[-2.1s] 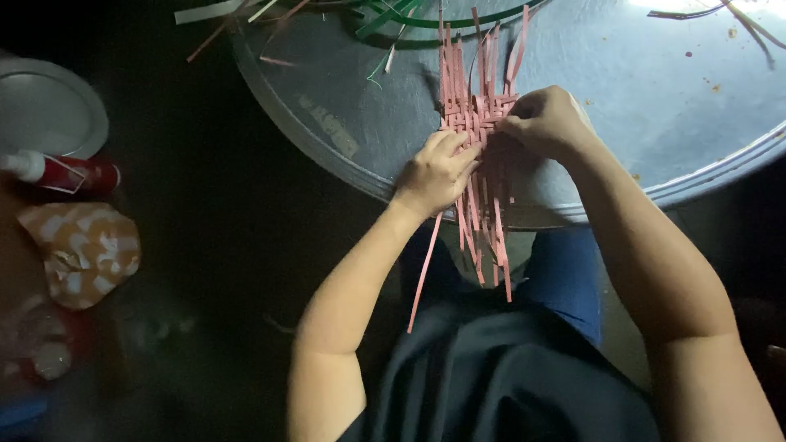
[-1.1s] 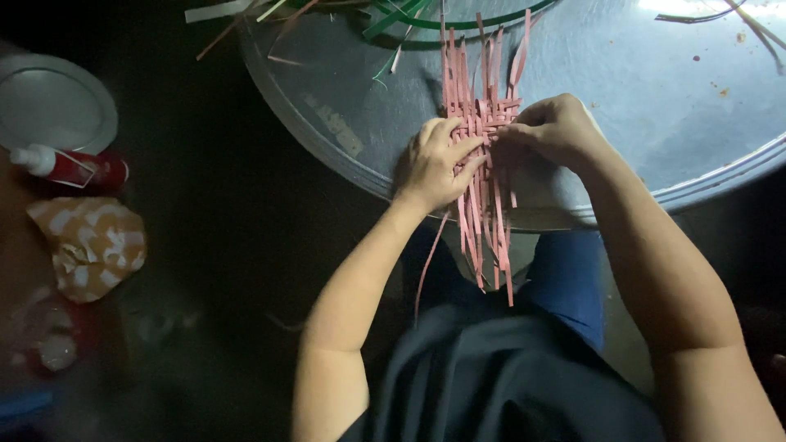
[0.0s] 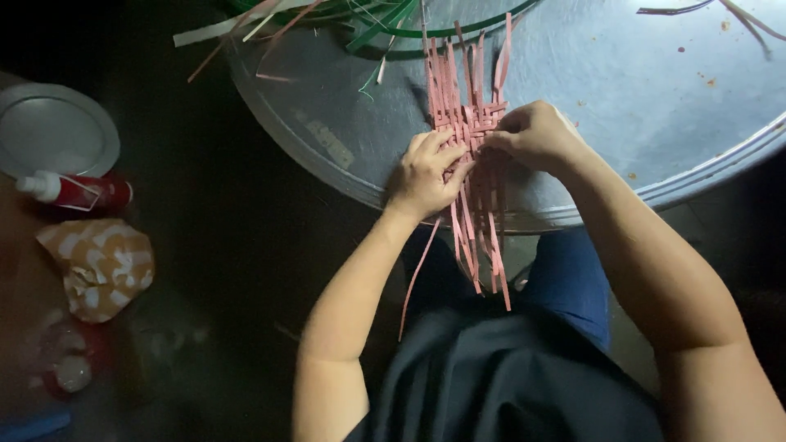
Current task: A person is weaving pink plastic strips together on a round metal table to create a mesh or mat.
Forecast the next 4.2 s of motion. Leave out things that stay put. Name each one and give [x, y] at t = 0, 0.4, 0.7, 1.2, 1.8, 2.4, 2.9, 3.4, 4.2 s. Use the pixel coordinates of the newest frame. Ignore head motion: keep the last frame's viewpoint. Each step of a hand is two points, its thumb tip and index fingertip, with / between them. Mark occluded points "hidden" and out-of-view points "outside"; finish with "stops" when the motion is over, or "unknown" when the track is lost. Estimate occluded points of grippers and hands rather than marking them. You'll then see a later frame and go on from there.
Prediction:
right hand: [488, 138]/[492, 143] [491, 137]/[494, 141] [493, 136]/[494, 138] [492, 143]/[494, 144] [503, 133]/[505, 133] [496, 143]/[493, 146] [487, 134]/[488, 135] stops

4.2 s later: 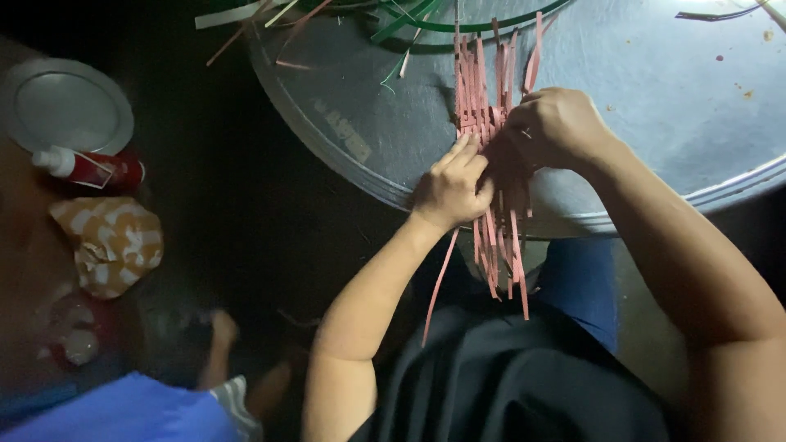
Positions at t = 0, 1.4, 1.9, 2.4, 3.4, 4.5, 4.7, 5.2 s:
pink woven plastic strip mat: [493, 139] [505, 150] [510, 148] [511, 149] [510, 148] [502, 141] [503, 147] [504, 149]
left hand: [488, 179]/[484, 168] [514, 164]/[506, 138] [521, 169]/[515, 142] [516, 157]/[507, 134] [503, 156]/[500, 139] [497, 153]/[492, 139] [506, 155]/[500, 132] [494, 160]/[491, 150]
right hand: [510, 131]/[511, 132] [536, 131]/[541, 132] [518, 150]/[523, 146] [542, 155]/[545, 139] [519, 156]/[525, 159] [523, 157]/[533, 155] [515, 159]/[529, 159] [511, 156]/[524, 158]

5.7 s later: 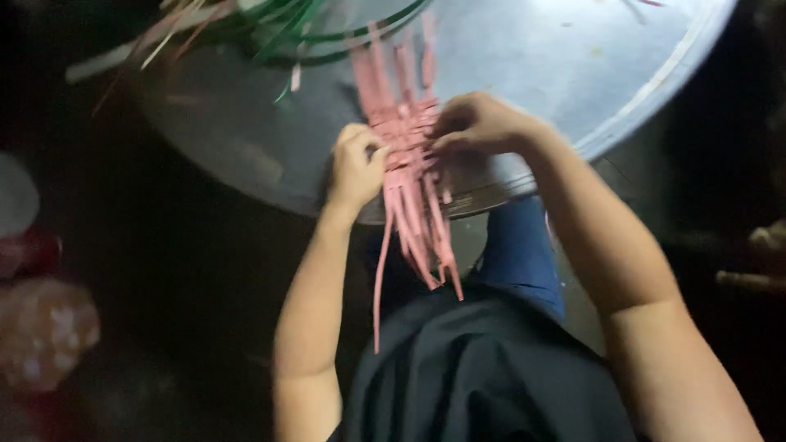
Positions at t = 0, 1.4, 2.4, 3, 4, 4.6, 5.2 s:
pink woven plastic strip mat: [407, 140] [416, 137] [412, 130] [415, 134] [422, 136] stops
left hand: [388, 147]/[384, 148] [402, 154]/[398, 155] [388, 128]/[386, 136] [399, 142]/[401, 137] [405, 144]/[396, 133] [414, 143]/[411, 142] [417, 147]/[411, 138]
right hand: [434, 151]/[435, 137] [448, 141]/[444, 128] [445, 132]/[442, 124] [442, 140]/[448, 134] [444, 142]/[461, 134] stops

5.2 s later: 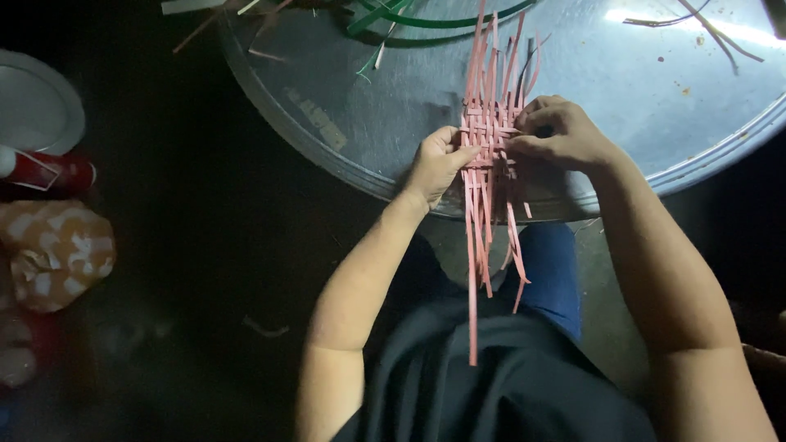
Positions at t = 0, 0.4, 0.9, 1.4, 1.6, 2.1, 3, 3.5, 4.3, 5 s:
left hand: [483, 146]/[478, 137] [480, 149]/[474, 137] [478, 146]/[470, 133] [475, 150]/[468, 140] [479, 152]/[473, 143] [479, 156]/[472, 146] [481, 151]/[472, 140] [485, 156]/[477, 144] [465, 137]/[478, 130] [464, 153]/[460, 145]
right hand: [512, 147]/[524, 147] [501, 150]/[509, 150] [500, 142]/[509, 148] [490, 153]/[492, 149] [488, 152]/[491, 150] [494, 154]/[497, 154] [512, 148]/[515, 151] [503, 149]/[511, 150] [507, 147]/[520, 148] [518, 143]/[523, 138]

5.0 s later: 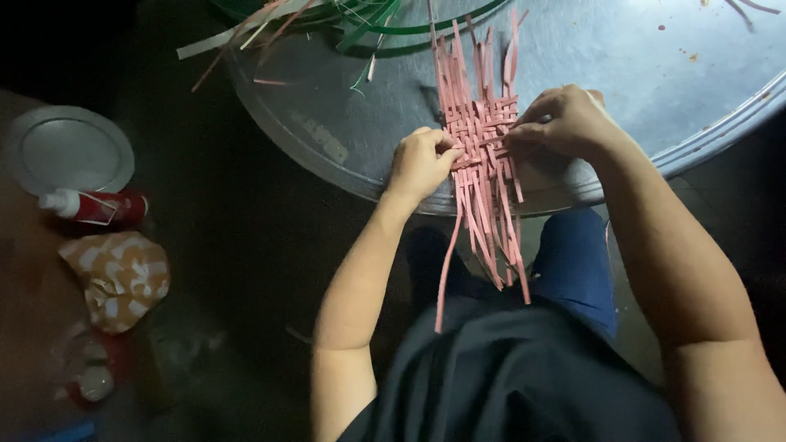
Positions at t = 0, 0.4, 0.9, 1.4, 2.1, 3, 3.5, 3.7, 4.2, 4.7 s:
pink woven plastic strip mat: [480, 135] [479, 131] [477, 132] [477, 130] [467, 138] [463, 136] [464, 130] [469, 135] [446, 127] [458, 132]
left hand: [459, 152]/[455, 145] [454, 146]/[443, 154] [464, 153]/[453, 159] [450, 153]/[440, 155] [444, 156]/[435, 149] [436, 149]/[426, 149] [437, 140]/[425, 130] [445, 143]/[433, 129] [414, 140]/[402, 126] [430, 142]/[420, 126]
right hand: [512, 136]/[517, 130] [486, 130]/[515, 122] [500, 121]/[520, 115] [484, 127]/[518, 117] [487, 130]/[514, 121] [479, 125]/[513, 121] [484, 116]/[507, 113] [510, 105]/[514, 109] [480, 126]/[493, 108] [467, 138]/[477, 129]

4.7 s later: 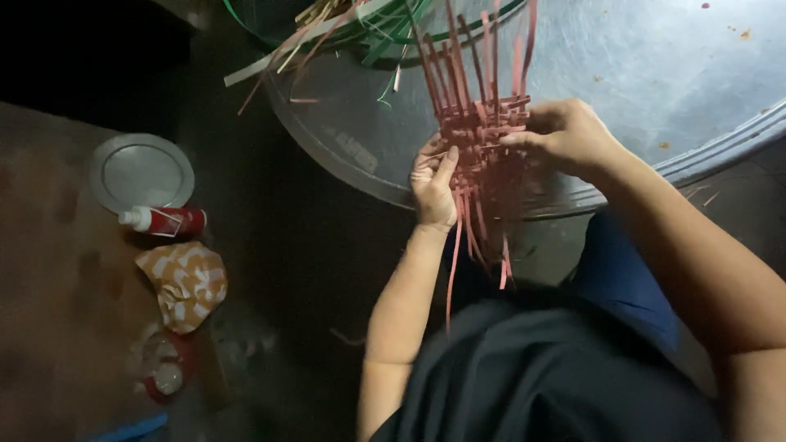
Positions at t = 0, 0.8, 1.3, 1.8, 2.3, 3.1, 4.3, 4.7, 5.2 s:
pink woven plastic strip mat: [484, 139] [499, 134] [505, 135] [510, 140] [507, 137] [516, 138] [505, 144] [515, 152] [513, 149]
left hand: [456, 149]/[445, 135] [468, 163]/[465, 140] [475, 174]/[448, 128] [492, 165]/[497, 143] [486, 149]/[488, 139] [487, 159]/[492, 148] [481, 153]/[486, 151] [490, 160]/[495, 158] [489, 155]/[492, 146]
right hand: [492, 144]/[504, 134] [518, 125]/[533, 101] [485, 164]/[474, 152] [494, 154]/[493, 145] [501, 135]/[505, 138] [469, 151]/[485, 147] [490, 150]/[498, 145] [498, 161]/[503, 158] [498, 145]/[497, 138]

